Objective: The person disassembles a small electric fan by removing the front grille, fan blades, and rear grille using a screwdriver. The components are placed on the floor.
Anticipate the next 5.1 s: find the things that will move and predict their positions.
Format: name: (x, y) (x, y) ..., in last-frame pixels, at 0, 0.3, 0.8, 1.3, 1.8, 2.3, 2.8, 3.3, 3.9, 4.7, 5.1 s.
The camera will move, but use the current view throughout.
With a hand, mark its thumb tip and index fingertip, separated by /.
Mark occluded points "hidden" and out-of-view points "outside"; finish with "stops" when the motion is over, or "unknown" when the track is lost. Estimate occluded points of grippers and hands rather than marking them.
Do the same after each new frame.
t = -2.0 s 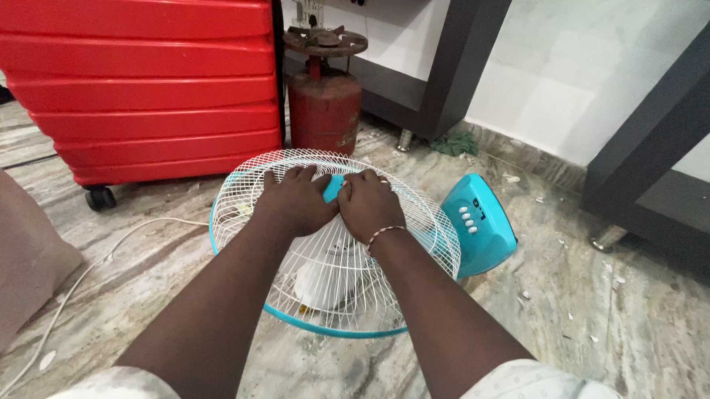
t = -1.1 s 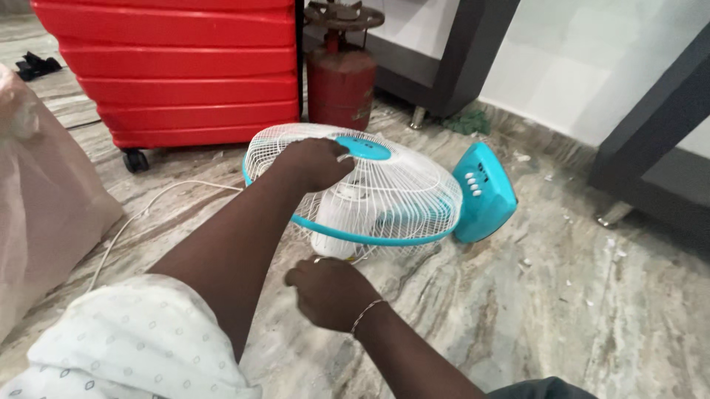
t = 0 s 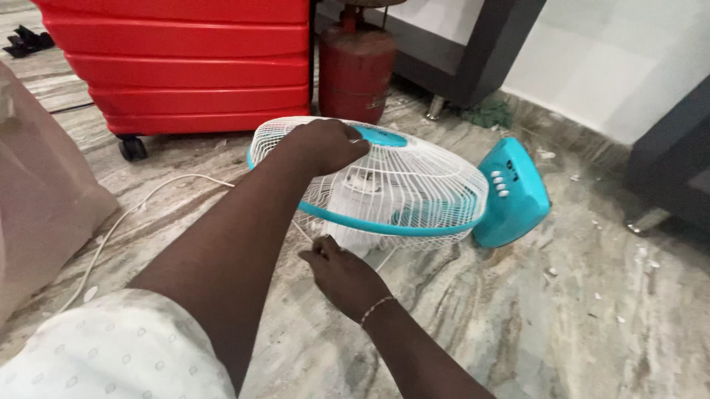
teal and white table fan body: (397, 204) (396, 209) (396, 211) (424, 209) (381, 201) (372, 205) (391, 208) (438, 194) (442, 181) (440, 180) (448, 182)
white front grille with teal badge: (377, 149) (375, 142) (376, 148) (380, 152) (369, 143) (366, 145) (399, 147) (439, 140) (438, 142) (437, 141) (443, 144)
teal plastic rim ring: (372, 227) (367, 237) (364, 272) (354, 288) (359, 247) (358, 249) (372, 252) (425, 235) (383, 225) (351, 197) (481, 262)
yellow-handled screwdriver: (329, 282) (312, 292) (410, 187) (363, 148) (371, 139) (357, 143) (388, 127) (449, 138) (327, 124) (297, 139) (288, 154)
left hand: (367, 147)/(357, 141) (368, 150)/(355, 137) (348, 157)/(342, 161) (328, 166)/(295, 141) (304, 152)/(240, 137) (292, 152)/(255, 144) (319, 138)/(290, 124) (385, 151)/(329, 132) (367, 174)/(316, 157) (318, 152)/(318, 135) (315, 154)/(315, 137)
right hand: (318, 273)/(303, 255) (303, 300)/(300, 286) (442, 134)/(420, 140) (353, 167)/(351, 149) (364, 149)/(360, 135) (366, 152)/(357, 144) (360, 155)/(383, 143) (430, 145)/(442, 141) (341, 142)/(341, 124) (325, 164)/(328, 146) (315, 176)/(317, 161)

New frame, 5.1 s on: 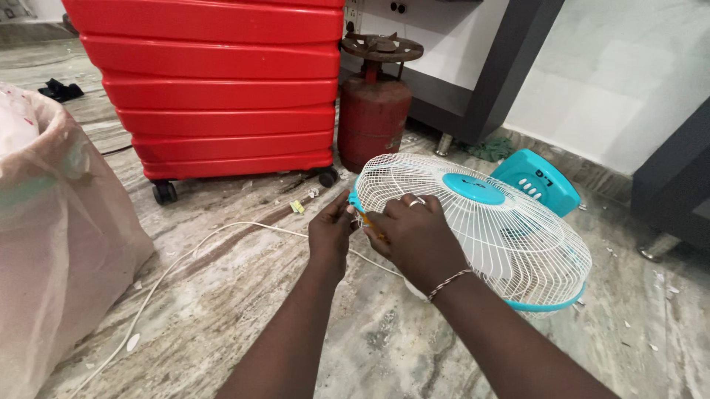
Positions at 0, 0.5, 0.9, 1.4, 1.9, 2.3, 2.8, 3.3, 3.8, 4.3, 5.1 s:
teal plastic rim ring: (521, 307) (508, 302) (504, 302) (502, 303) (502, 303) (502, 301) (497, 301) (486, 293) stops

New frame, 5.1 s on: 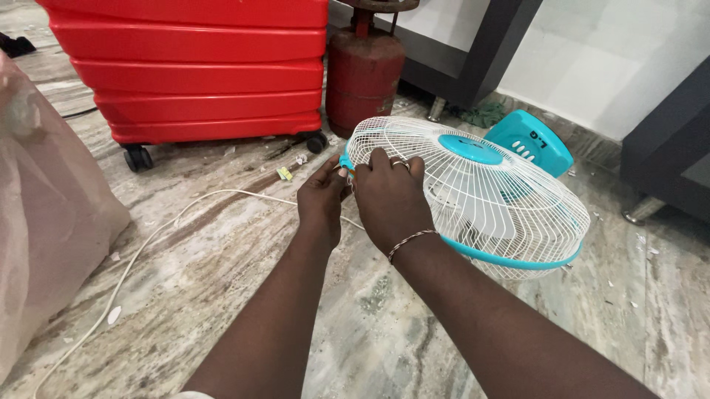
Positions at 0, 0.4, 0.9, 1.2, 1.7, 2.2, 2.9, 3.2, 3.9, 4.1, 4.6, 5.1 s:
right hand: (361, 185)/(365, 183) (362, 185)/(354, 163) (361, 186)/(350, 183) (365, 181)/(362, 176) (357, 187)/(364, 175) (360, 186)/(364, 171) (357, 187)/(352, 163) (358, 187)/(361, 174) (358, 188)/(371, 164) (360, 186)/(369, 165) (354, 183)/(344, 165) (358, 184)/(360, 161)

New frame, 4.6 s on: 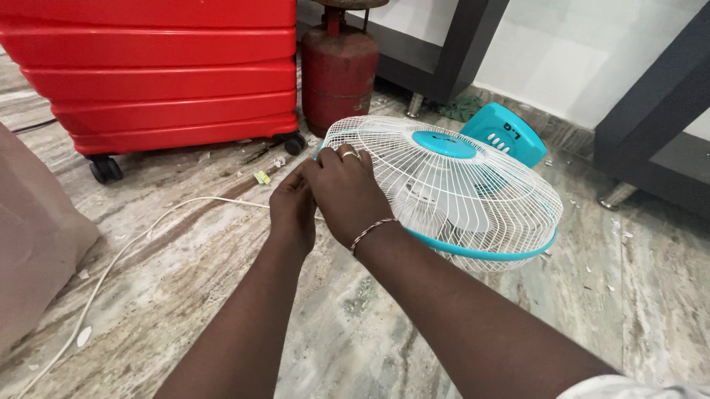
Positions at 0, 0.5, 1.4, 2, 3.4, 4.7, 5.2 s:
teal and white table fan body: (448, 187) (449, 188) (449, 189) (456, 185) (458, 194) (447, 188) (433, 188)
white front grille with teal badge: (443, 153) (444, 153) (443, 153) (446, 150) (450, 154) (425, 144) (400, 140)
teal plastic rim ring: (451, 248) (454, 250) (453, 249) (390, 221) (459, 260) (448, 210) (448, 184)
yellow-handled screwdriver: hidden hidden hidden (367, 129) (564, 200) (538, 212) (496, 170)
left hand: (318, 179)/(316, 162) (320, 182)/(315, 159) (317, 178)/(316, 163) (316, 173)/(312, 161) (447, 254)/(426, 169) (428, 226)/(418, 201) (410, 210)/(408, 176)
right hand: (325, 185)/(313, 166) (329, 185)/(330, 162) (327, 181)/(325, 182) (370, 144)/(369, 125) (541, 199)/(541, 217) (529, 190)/(533, 193) (473, 160)/(495, 154)

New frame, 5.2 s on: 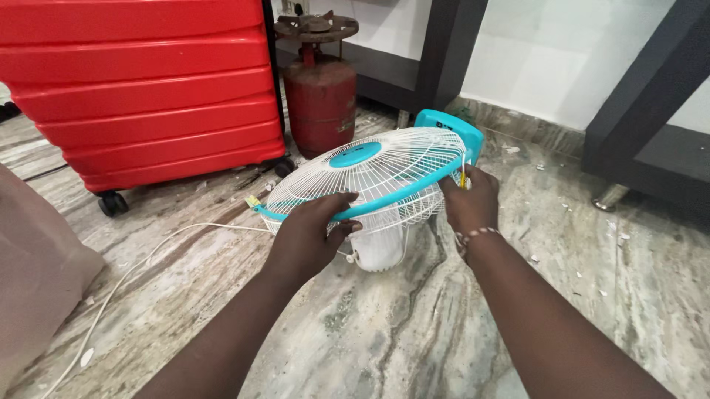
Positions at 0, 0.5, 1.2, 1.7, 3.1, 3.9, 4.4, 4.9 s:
teal and white table fan body: (394, 203) (384, 200) (383, 194) (382, 198) (383, 201) (379, 203) (379, 197) (377, 197)
white front grille with teal badge: (357, 160) (348, 160) (360, 160) (359, 163) (355, 165) (348, 168) (240, 153) (205, 207)
teal plastic rim ring: (379, 203) (358, 188) (146, 136) (230, 298) (118, 337) stops
yellow-handled screwdriver: (463, 180) (457, 179) (473, 194) (469, 194) (473, 181) (456, 210) (474, 213) (475, 211)
left hand: (360, 227)/(357, 195) (351, 206)/(340, 199) (166, 165)/(171, 175) (149, 260)/(161, 263) (385, 253)/(359, 179) (357, 207)/(334, 161) (192, 152)/(176, 151) (117, 239)/(135, 242)
right hand: (438, 172)/(462, 164) (420, 171)/(453, 168) (438, 187)/(459, 187) (435, 188)/(454, 185) (434, 197)/(463, 176) (432, 214)/(446, 210) (460, 224)/(463, 222) (459, 219)/(463, 218)

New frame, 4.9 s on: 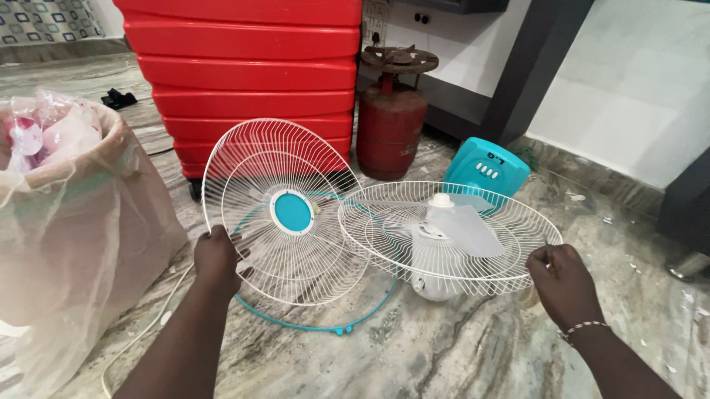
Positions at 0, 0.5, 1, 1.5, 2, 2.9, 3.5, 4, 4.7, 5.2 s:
teal and white table fan body: (447, 227) (448, 228) (448, 228) (446, 229) (452, 231) (435, 256) (439, 256) (440, 254) (436, 250) (434, 247)
white front grille with teal badge: (288, 212) (281, 242) (283, 251) stops
yellow-handled screwdriver: (549, 257) (556, 261) (558, 263) (538, 267) (516, 268) (454, 228) (450, 226) (451, 227) (447, 225) (489, 277)
left hand: (219, 227)/(229, 232) (214, 272)/(224, 271) (225, 280)/(209, 283) (333, 226)/(327, 226) (364, 233)/(347, 221) (331, 246)/(325, 226) (434, 220)/(427, 212) (440, 227)/(430, 217) (441, 225)/(428, 215) (435, 220)/(420, 209)
right hand: (530, 262)/(534, 262) (539, 267)/(535, 267) (541, 270)/(536, 269) (523, 271)/(522, 274) (497, 267)/(516, 288) (433, 227)/(451, 221) (425, 229)/(432, 219) (422, 239)/(433, 221) (420, 237)/(433, 222) (467, 271)/(447, 262)

